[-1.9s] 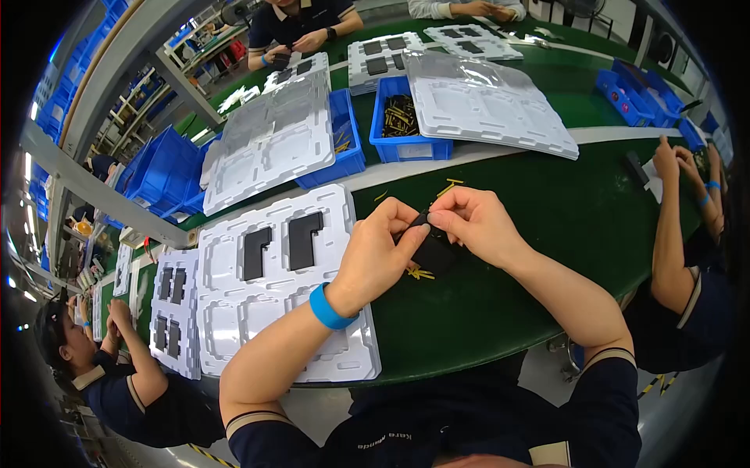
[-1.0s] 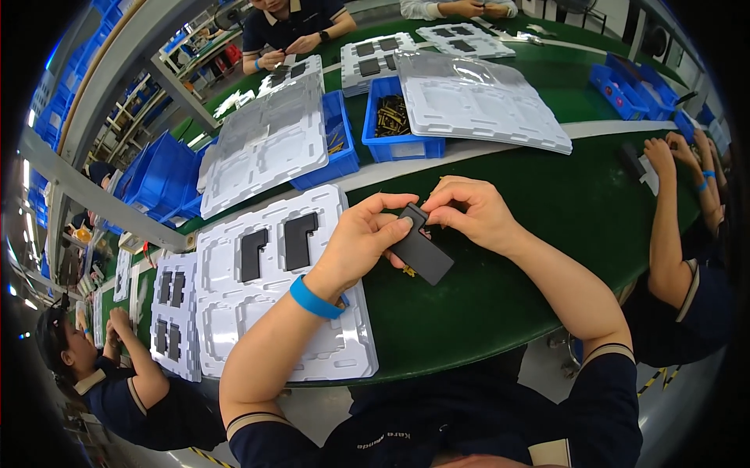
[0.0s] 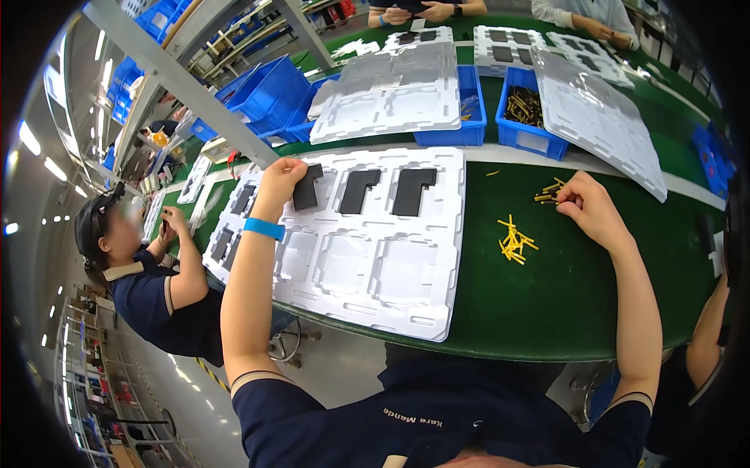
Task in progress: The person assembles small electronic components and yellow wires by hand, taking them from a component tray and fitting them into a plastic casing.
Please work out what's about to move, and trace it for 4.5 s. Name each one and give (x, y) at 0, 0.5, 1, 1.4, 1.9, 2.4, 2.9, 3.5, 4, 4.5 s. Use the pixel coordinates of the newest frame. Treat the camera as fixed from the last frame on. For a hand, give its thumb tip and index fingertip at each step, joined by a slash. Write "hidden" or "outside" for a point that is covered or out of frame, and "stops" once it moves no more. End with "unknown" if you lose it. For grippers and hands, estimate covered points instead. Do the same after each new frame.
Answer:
black L-shaped plastic casing: hidden hidden hidden hidden hidden hidden hidden hidden (700, 226) (662, 241)
left hand: (304, 164)/(303, 167) (316, 176)/(313, 172) (423, 162)/(419, 163) (531, 233)/(530, 221) (522, 229)/(520, 228) (517, 218)/(514, 213) (524, 211)/(511, 211) (503, 222)/(491, 219) (505, 226)/(494, 224) (510, 229)/(511, 211)
right hand: (561, 210)/(565, 203) (568, 207)/(570, 199) (567, 199)/(570, 197) (545, 221)/(545, 208) (538, 236)/(538, 223) (549, 214)/(551, 208) (703, 190)/(703, 184) (703, 212)/(702, 211) (708, 226)/(707, 227) (670, 241)/(668, 241)

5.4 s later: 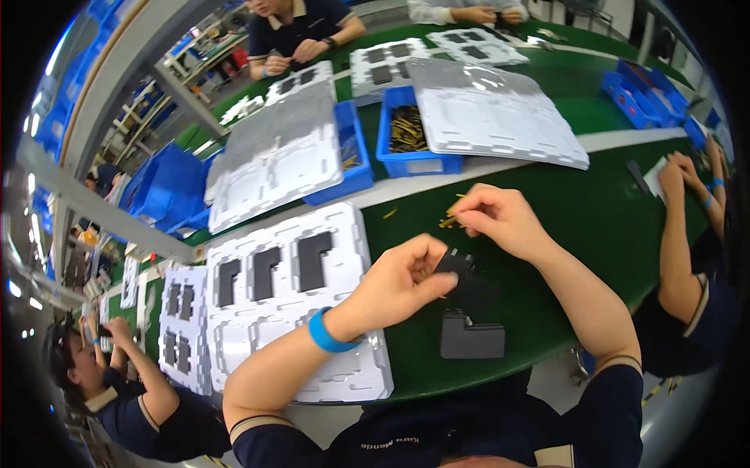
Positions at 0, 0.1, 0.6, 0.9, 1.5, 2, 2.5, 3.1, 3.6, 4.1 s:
black L-shaped plastic casing: (464, 276) (447, 257) (441, 252) (440, 253) (439, 255) (432, 254) (434, 267) (281, 291) (249, 349) (234, 342)
left hand: (442, 293)/(443, 273) (437, 253)/(434, 241) (433, 249)/(426, 241) (433, 251)/(425, 243) (432, 251)/(425, 243) (424, 239)/(423, 221) (426, 247)/(434, 218) (272, 284)/(276, 246) (241, 330)/(239, 326) (228, 327)/(220, 320)
right hand: (456, 216)/(449, 211) (460, 219)/(453, 210) (447, 227)/(442, 223) (448, 232)/(441, 226) (444, 232)/(441, 228) (448, 232)/(434, 220) (451, 235)/(446, 227) (465, 252)/(466, 240) (472, 241)/(477, 236) (474, 236)/(477, 228)

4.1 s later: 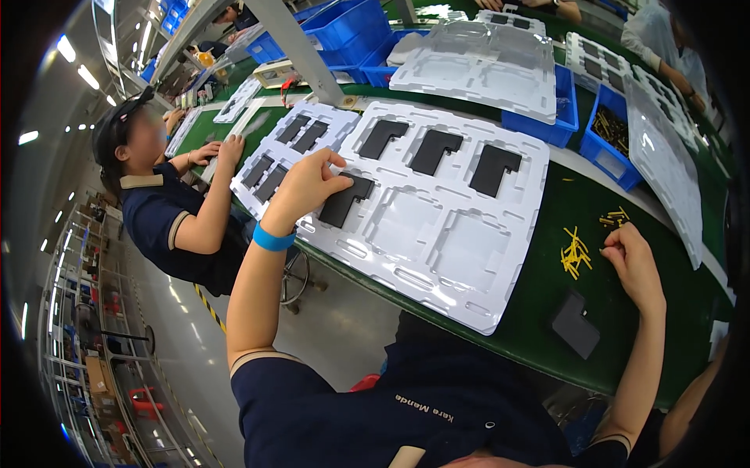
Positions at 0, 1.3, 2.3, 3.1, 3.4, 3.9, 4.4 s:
left hand: (346, 183)/(340, 172) (612, 255)/(606, 235) (615, 247)/(604, 244) (605, 258)/(605, 258) (604, 247)/(609, 228) (599, 244)/(595, 239) (574, 250)/(568, 238)
right hand: (610, 251)/(616, 246) (623, 241)/(623, 246) (629, 250)/(630, 250) (649, 235)/(646, 222) (621, 245)/(622, 240) (610, 251)/(613, 243) (611, 241)/(616, 237)

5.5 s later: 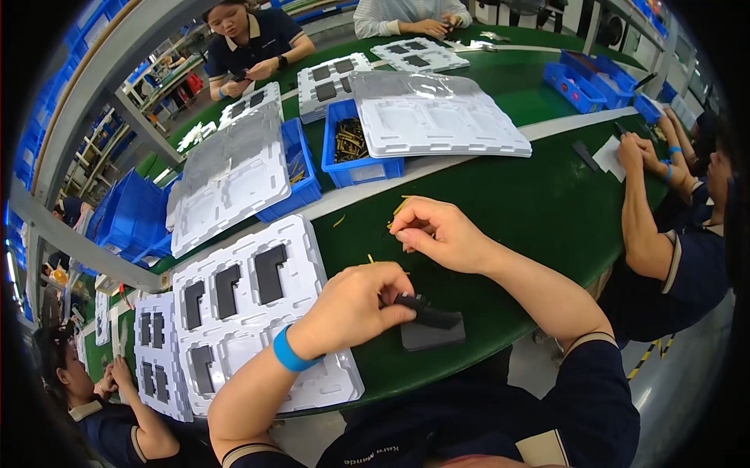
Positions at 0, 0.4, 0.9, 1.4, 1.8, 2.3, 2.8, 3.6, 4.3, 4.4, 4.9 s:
black L-shaped plastic casing: (428, 314) (392, 254) (393, 254) (394, 258) (393, 257) (388, 269) (334, 273) (242, 361) (237, 356) stops
left hand: (406, 311)/(404, 284) (384, 248)/(376, 242) (390, 251)/(379, 245) (390, 253)/(379, 246) (383, 246)/(377, 238) (379, 242)/(378, 234) (314, 255)/(324, 237) (241, 343)/(226, 334) (398, 253)/(398, 252) stops
right hand: (403, 236)/(399, 233) (404, 223)/(399, 218) (399, 234)/(391, 230) (396, 237)/(393, 235) (401, 232)/(391, 230) (401, 236)/(398, 230) (434, 238)/(431, 232) (423, 231)/(417, 226) (421, 247)/(419, 235) stops

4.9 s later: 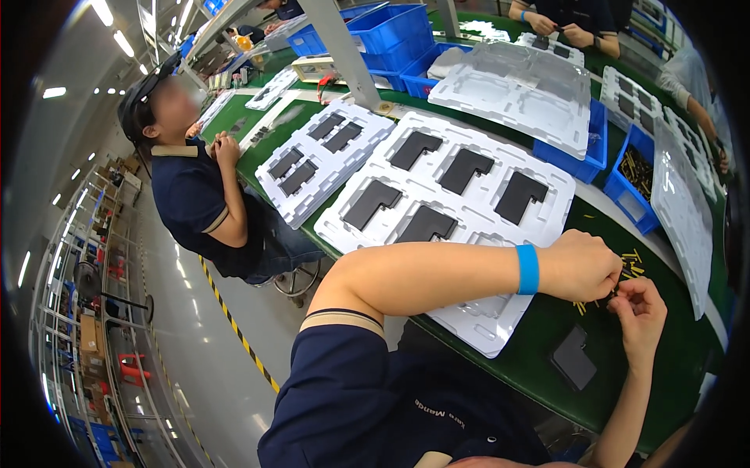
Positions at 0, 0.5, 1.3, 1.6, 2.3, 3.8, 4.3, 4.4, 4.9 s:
black L-shaped plastic casing: (574, 358) (574, 358) (592, 349) (616, 299) (609, 281) (606, 286) (604, 284) (603, 285) (598, 296)
left hand: (606, 283)/(601, 284) (574, 339)/(594, 303) (576, 343)/(594, 323) (617, 284)/(621, 270) (612, 274)/(614, 263) (606, 276)/(607, 263) (604, 271)/(615, 249) (603, 268)/(612, 249) (603, 275)/(606, 267)
right hand: (613, 299)/(621, 290) (639, 278)/(641, 268) (635, 278)/(636, 268) (639, 280)/(643, 271) (631, 275)/(632, 267) (620, 272)/(618, 267) (622, 272)/(615, 265) (621, 275)/(616, 264) (618, 283)/(619, 274)

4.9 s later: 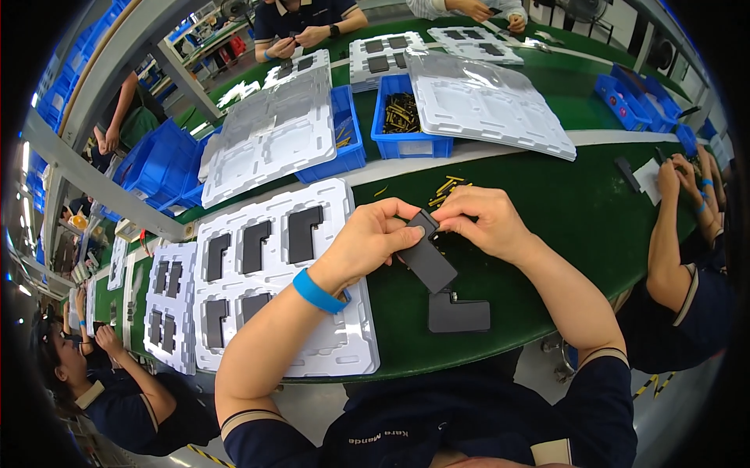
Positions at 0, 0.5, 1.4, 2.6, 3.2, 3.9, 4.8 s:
black L-shaped plastic casing: (425, 254) (307, 307) (314, 324) (314, 324) (314, 324) (314, 324) hidden
white molded plastic tray: (489, 104) (489, 104) (489, 104) (489, 104) (493, 106) (511, 86) (278, 293)
left hand: (421, 232)/(423, 221) (304, 284)/(311, 276) (322, 284)/(303, 269) (422, 243)/(413, 245) (459, 138)/(458, 117) (470, 91)/(475, 72) (231, 400)/(223, 379)
right hand: (444, 223)/(437, 216) (460, 207)/(463, 201) (470, 212)/(466, 208) (454, 214)/(454, 207) (478, 162)/(472, 156) (490, 144)/(487, 148) (456, 206)/(443, 199)

